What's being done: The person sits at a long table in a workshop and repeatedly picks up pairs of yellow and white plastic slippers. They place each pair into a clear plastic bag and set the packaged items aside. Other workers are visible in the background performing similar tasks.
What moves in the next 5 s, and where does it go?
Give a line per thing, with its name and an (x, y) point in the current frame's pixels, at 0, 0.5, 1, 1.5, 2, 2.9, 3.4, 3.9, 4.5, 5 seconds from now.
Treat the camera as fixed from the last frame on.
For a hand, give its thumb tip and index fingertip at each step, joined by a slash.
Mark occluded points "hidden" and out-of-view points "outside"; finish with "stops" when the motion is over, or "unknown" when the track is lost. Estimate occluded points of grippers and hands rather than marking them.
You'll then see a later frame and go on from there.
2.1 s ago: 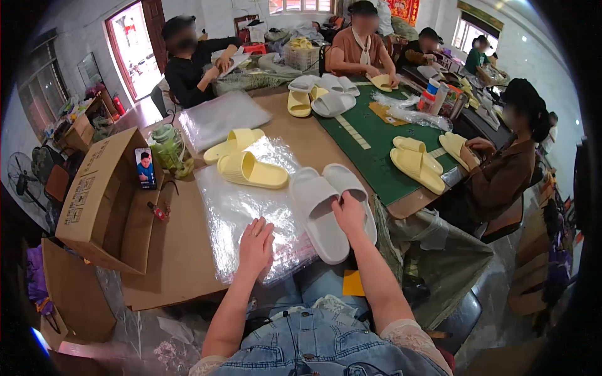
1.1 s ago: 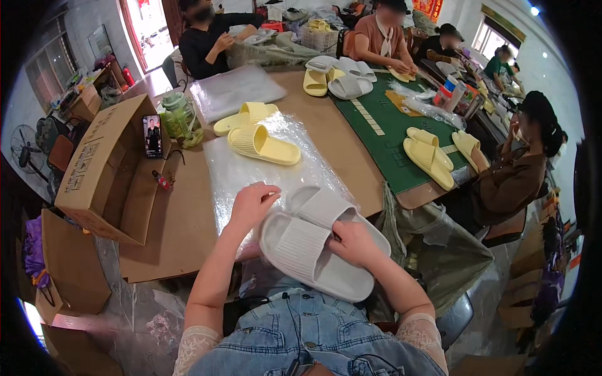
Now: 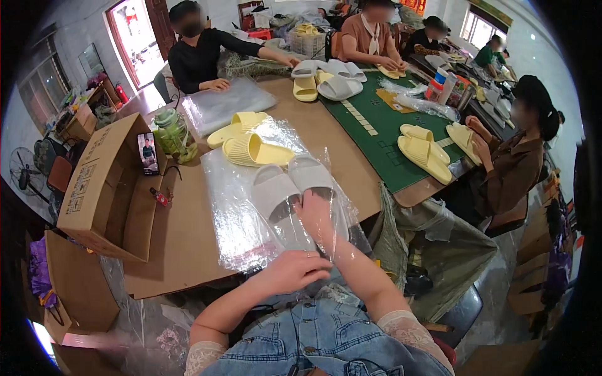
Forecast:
pair of white slippers: (296, 202) (302, 209) (297, 209) (296, 205) (299, 207) (355, 228) (452, 252) (418, 260) stops
clear plastic bag: (303, 211) (304, 216) (299, 216) (298, 213) (300, 214) (353, 232) (452, 262) (418, 263) stops
pair of yellow slippers: (424, 152) (424, 152) (424, 152) (424, 152) (424, 152) (424, 152) (424, 152) (424, 152) (387, 162) (373, 174)
left hand: (325, 272)/(329, 262) (283, 227)/(276, 190) (272, 219)/(266, 192) (274, 217)/(268, 193) (272, 217)/(267, 194) (266, 210)/(264, 197) (267, 211)/(267, 202) (265, 212)/(265, 204) (269, 213)/(268, 204) (273, 214)/(271, 204)
right hand: (296, 202)/(304, 200) (307, 245)/(308, 218) (313, 212)/(323, 211) (293, 207)/(307, 202) (294, 204)/(303, 204) (362, 228)/(367, 225) (459, 252)/(463, 253) (436, 238)/(439, 236) (392, 166)/(395, 158) (378, 170)/(384, 167)

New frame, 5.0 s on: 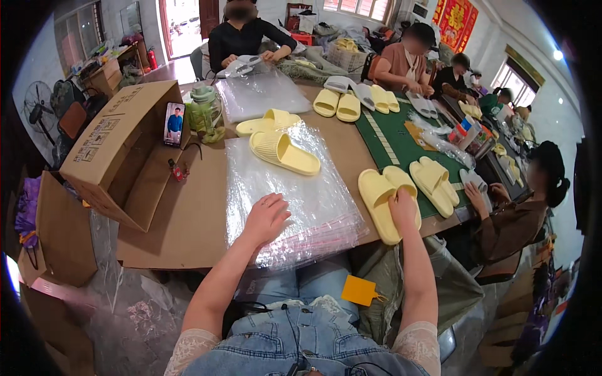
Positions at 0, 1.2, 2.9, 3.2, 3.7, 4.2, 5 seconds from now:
pair of yellow slippers: (388, 200) (347, 216) (329, 261) (309, 245) (306, 216) stops
clear plastic bag: (292, 199) (292, 199) (298, 206) (308, 223) (315, 225) (313, 235) (312, 225)
left hand: (286, 216)/(286, 206) (288, 222)/(285, 205) (305, 232)/(309, 215) (330, 264)/(343, 245) (330, 293)/(346, 267) (288, 214)/(284, 190) (280, 209)/(280, 191)
right hand: (392, 197)/(398, 197) (348, 212)/(359, 213) (331, 259)/(340, 255) (316, 252)/(321, 241) (304, 215)/(312, 212) (345, 309)/(339, 303) (308, 212)/(317, 216)

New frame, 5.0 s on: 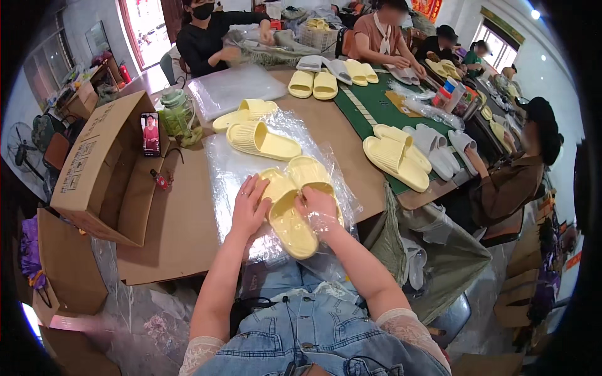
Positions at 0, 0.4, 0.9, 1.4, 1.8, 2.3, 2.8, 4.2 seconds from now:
pair of yellow slippers: (299, 204) (369, 226) (432, 270) (417, 261) stops
clear plastic bag: (303, 210) (373, 231) (434, 278) (419, 264) stops
pair of yellow slippers: (398, 156) (398, 156) (398, 156) (398, 156) (405, 149) (388, 163) (391, 182) (350, 249)
clear plastic bag: hidden (279, 189) (279, 189) (279, 189) (279, 189) (279, 189) (279, 189) (280, 202)
left hand: (267, 199)/(264, 181) (267, 199)/(264, 188) (265, 201)/(261, 190) (263, 202)/(260, 191) (270, 202)/(267, 191) (275, 213)/(266, 193) (286, 235)/(282, 201) (270, 200)/(272, 198)
right hand: (296, 198)/(306, 200) (383, 218)/(388, 219) (434, 264)/(441, 262) (433, 219)/(436, 222) (402, 162)/(410, 152) (387, 170)/(395, 169) (389, 182)/(397, 186) (359, 246)/(358, 239)

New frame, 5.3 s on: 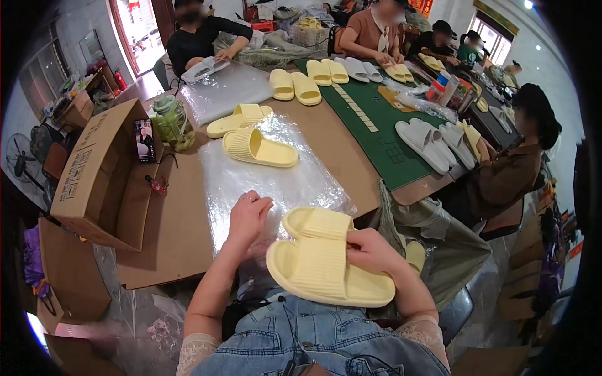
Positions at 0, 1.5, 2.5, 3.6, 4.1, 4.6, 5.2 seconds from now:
pair of yellow slippers: (327, 258) (293, 201) (289, 198) (314, 218) (437, 230) (412, 258) (407, 239)
clear plastic bag: (277, 202) (297, 215) (295, 206) (315, 223) (437, 239) (412, 264) (408, 246)
left hand: (270, 205)/(269, 201) (272, 208)/(261, 183) (266, 208)/(259, 185) (259, 199)/(255, 192) (258, 200)/(255, 194) (252, 200)/(251, 194) (252, 205)/(249, 196)
right hand: (341, 253)/(343, 249) (315, 260)/(312, 240) (286, 199)/(296, 197) (320, 218)/(330, 217) (447, 221)/(454, 224) (408, 250)/(415, 252) (409, 235)/(413, 240)

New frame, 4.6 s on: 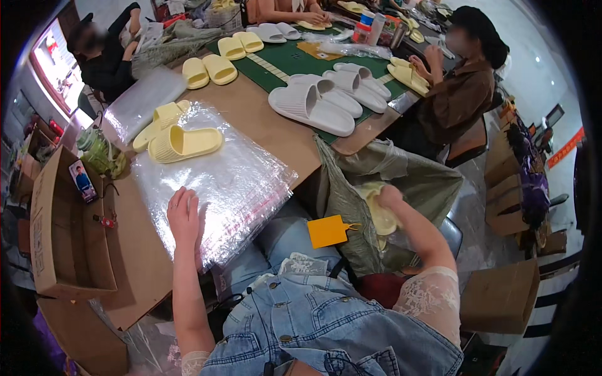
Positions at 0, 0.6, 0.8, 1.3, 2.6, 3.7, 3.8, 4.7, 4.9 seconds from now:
pair of yellow slippers: (378, 207) (365, 190) (369, 198) stops
clear plastic bag: (381, 212) (369, 196) (374, 202) stops
pair of white slippers: (315, 103) (315, 103) (315, 103) (313, 102) (318, 181) (314, 188) (312, 189) (276, 224) (256, 210)
clear plastic bag: (216, 183) (216, 183) (216, 183) (216, 183) (216, 183) (212, 188) (211, 189) (216, 193) (224, 195)
left hand: (193, 199)/(191, 194) (196, 205)/(190, 197) (199, 203)/(193, 195) (208, 203)/(198, 194) (236, 218)/(226, 199) (226, 210)/(220, 200) (230, 211)/(219, 198) (241, 201)/(240, 197) (262, 210)/(263, 205)
right hand: (374, 198)/(382, 197) (369, 183)/(376, 186) (360, 143)/(364, 145) (319, 100)/(322, 95) (333, 177)/(333, 166) (333, 182)/(335, 171) (332, 183)/(333, 172) (277, 215)/(284, 207) (261, 205)/(265, 197)

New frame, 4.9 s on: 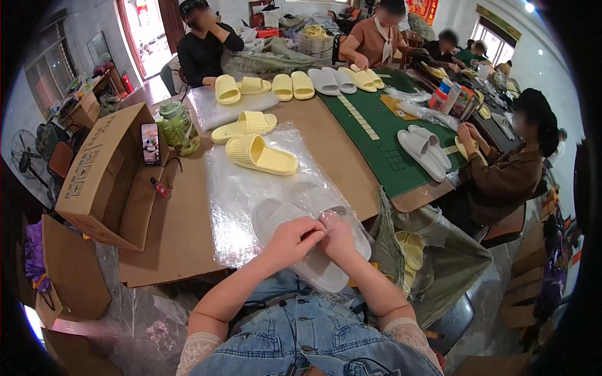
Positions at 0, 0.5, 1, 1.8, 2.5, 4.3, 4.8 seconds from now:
pair of white slippers: (312, 233) (298, 199) (306, 208) (303, 195) (294, 193) (457, 255) (406, 262)
clear plastic bag: (287, 211) (303, 209) (304, 218) (304, 210) (298, 200) (457, 264) (408, 265)
left hand: (321, 235)/(322, 231) (304, 252)/(307, 247) (282, 219)/(271, 189) (280, 216)/(269, 188) (276, 214)/(268, 190) (258, 202)/(253, 189) (256, 203)/(250, 190)
right hand: (315, 231)/(321, 225) (293, 196)/(302, 189) (303, 247)/(304, 225) (326, 266)/(328, 265) (291, 186)/(305, 186) (458, 245)/(463, 243) (385, 251)/(387, 252)

